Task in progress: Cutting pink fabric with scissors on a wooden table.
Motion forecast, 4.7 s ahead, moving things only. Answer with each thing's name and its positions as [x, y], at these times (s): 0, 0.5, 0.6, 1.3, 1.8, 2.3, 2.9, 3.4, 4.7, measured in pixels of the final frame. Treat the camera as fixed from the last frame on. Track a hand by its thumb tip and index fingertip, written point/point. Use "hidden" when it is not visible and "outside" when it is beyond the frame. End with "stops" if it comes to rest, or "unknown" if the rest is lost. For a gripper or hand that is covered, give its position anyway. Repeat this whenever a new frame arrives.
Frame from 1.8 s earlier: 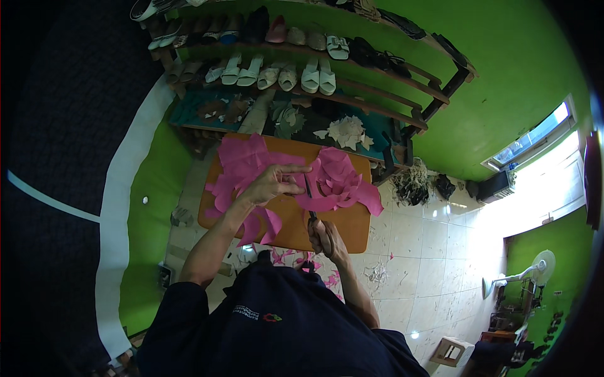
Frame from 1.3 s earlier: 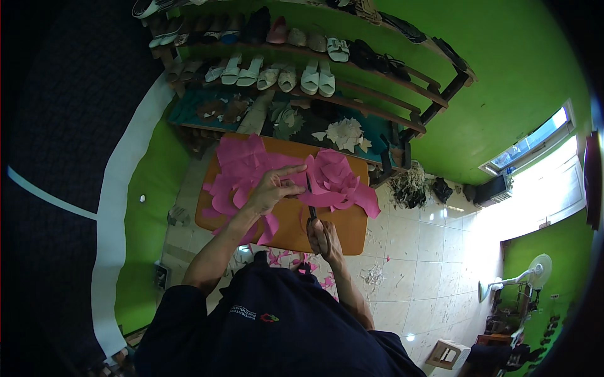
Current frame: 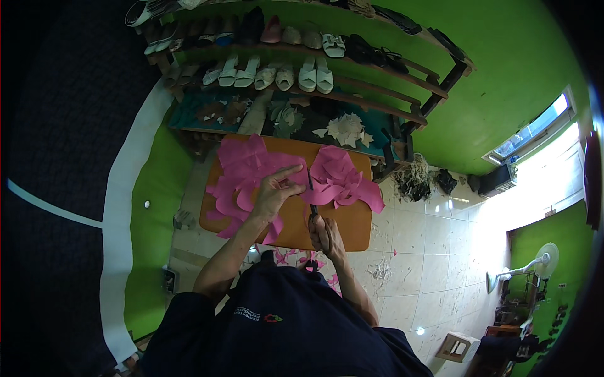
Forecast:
dark metal scissors: [313, 208] [314, 207] [314, 207] [315, 205] [314, 210] [315, 213] [317, 232] [349, 263] [340, 251]
curved pink fabric strip: hidden hidden hidden [320, 206] [320, 211] [312, 216] [299, 230] hidden hidden
left hand: [303, 190]/[301, 168] [306, 189]/[302, 166] [307, 188]/[302, 166] [308, 195]/[304, 176] [304, 196]/[303, 177] [300, 198]/[302, 180] [299, 214]/[306, 199] [321, 186]/[318, 171] [285, 240]/[286, 235]
right hand: [314, 215]/[317, 233] [310, 217]/[316, 232] [310, 216]/[315, 232] [308, 212]/[310, 227] [309, 214]/[314, 231] [308, 218]/[312, 230] [311, 238]/[317, 250] [344, 264]/[340, 277] [337, 253]/[336, 269]

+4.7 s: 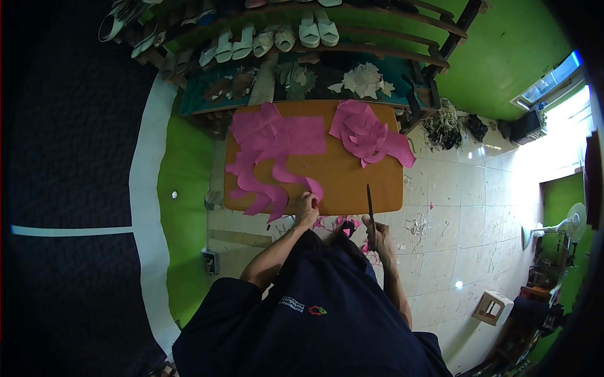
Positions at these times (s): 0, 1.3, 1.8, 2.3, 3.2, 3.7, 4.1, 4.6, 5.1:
dark metal scissors: [371, 215] [337, 204] [341, 190] [341, 191] [337, 178] [341, 173] stops
left hand: [315, 207]/[315, 201] [329, 159]/[321, 146] [329, 157]/[317, 138] [327, 157]/[316, 141] [324, 151]/[315, 129] [330, 147]/[319, 121] [326, 144]/[316, 120] [327, 146]/[316, 120] [328, 150]/[318, 121]
right hand: [367, 218]/[369, 235] [336, 209]/[336, 223] [334, 190]/[340, 205] [332, 192]/[340, 209] [331, 186]/[334, 196] [333, 180]/[339, 193] stops

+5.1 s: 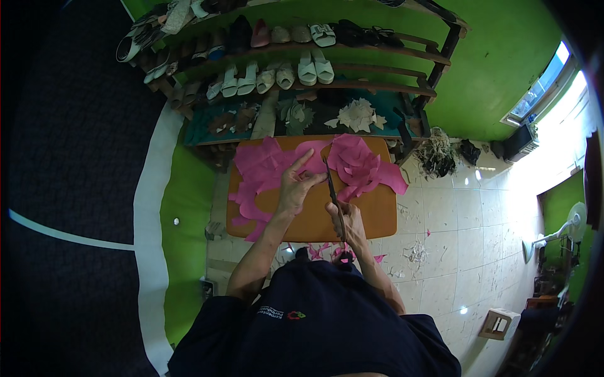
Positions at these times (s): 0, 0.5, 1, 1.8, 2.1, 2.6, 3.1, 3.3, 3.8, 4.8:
left hand: [323, 177]/[314, 151] [320, 180]/[315, 152] [318, 181]/[316, 152] [318, 190]/[326, 166] [319, 190]/[326, 165] [318, 186]/[327, 166] [322, 185]/[327, 162] [323, 184]/[325, 160] [319, 182]/[324, 163] [322, 185]/[318, 163]
right hand: [327, 204]/[338, 218] [327, 207]/[342, 224] [330, 210]/[343, 225] [333, 214]/[342, 229] [333, 214]/[344, 229] [338, 211]/[341, 229] [341, 207]/[345, 227] [339, 206]/[345, 226] [338, 208]/[339, 224] [334, 209]/[341, 225]

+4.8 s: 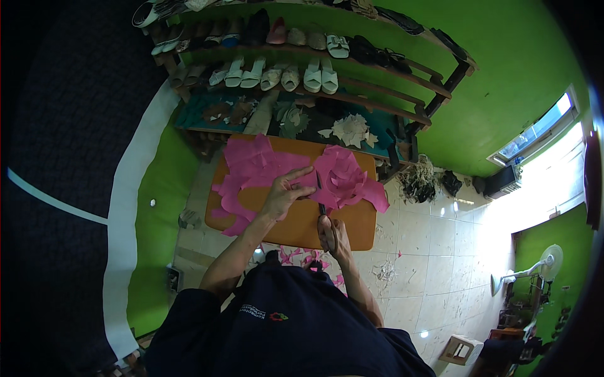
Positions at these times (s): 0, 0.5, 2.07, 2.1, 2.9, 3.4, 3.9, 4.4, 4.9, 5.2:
right hand: [321, 216]/[324, 233] [322, 224]/[328, 239] [326, 215]/[326, 234] [326, 215]/[326, 234] [318, 215]/[323, 231] [318, 212]/[322, 232] [314, 211]/[315, 227] [313, 210]/[313, 224] [313, 210]/[317, 227] [312, 212]/[318, 231]

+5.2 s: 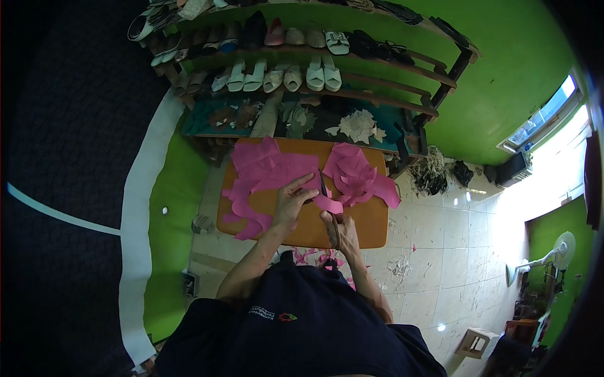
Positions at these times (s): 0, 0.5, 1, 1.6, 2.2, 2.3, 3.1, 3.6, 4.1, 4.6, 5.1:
dark metal scissors: [329, 208] [329, 208] [329, 211] [324, 221] [321, 227] [322, 223] [327, 211] stops
curved pink fabric strip: [328, 204] [329, 207] [332, 211] [326, 220] hidden hidden hidden hidden hidden hidden hidden
left hand: [316, 194]/[312, 176] [314, 196]/[313, 178] [313, 201]/[314, 182] [305, 209]/[307, 195] [288, 197]/[289, 191] [295, 194]/[296, 186] [317, 187]/[315, 173] [318, 186]/[314, 171] [323, 195]/[320, 178] [321, 201]/[319, 181] [312, 195]/[310, 178]
right hand: [322, 213]/[329, 231] [322, 214]/[326, 223] [322, 215]/[326, 222] [319, 226]/[323, 231] [315, 234]/[324, 248] [316, 230]/[324, 246] [319, 218]/[327, 232] [319, 217]/[329, 233] [323, 212]/[331, 228] [326, 214]/[335, 232] [323, 218]/[330, 234]

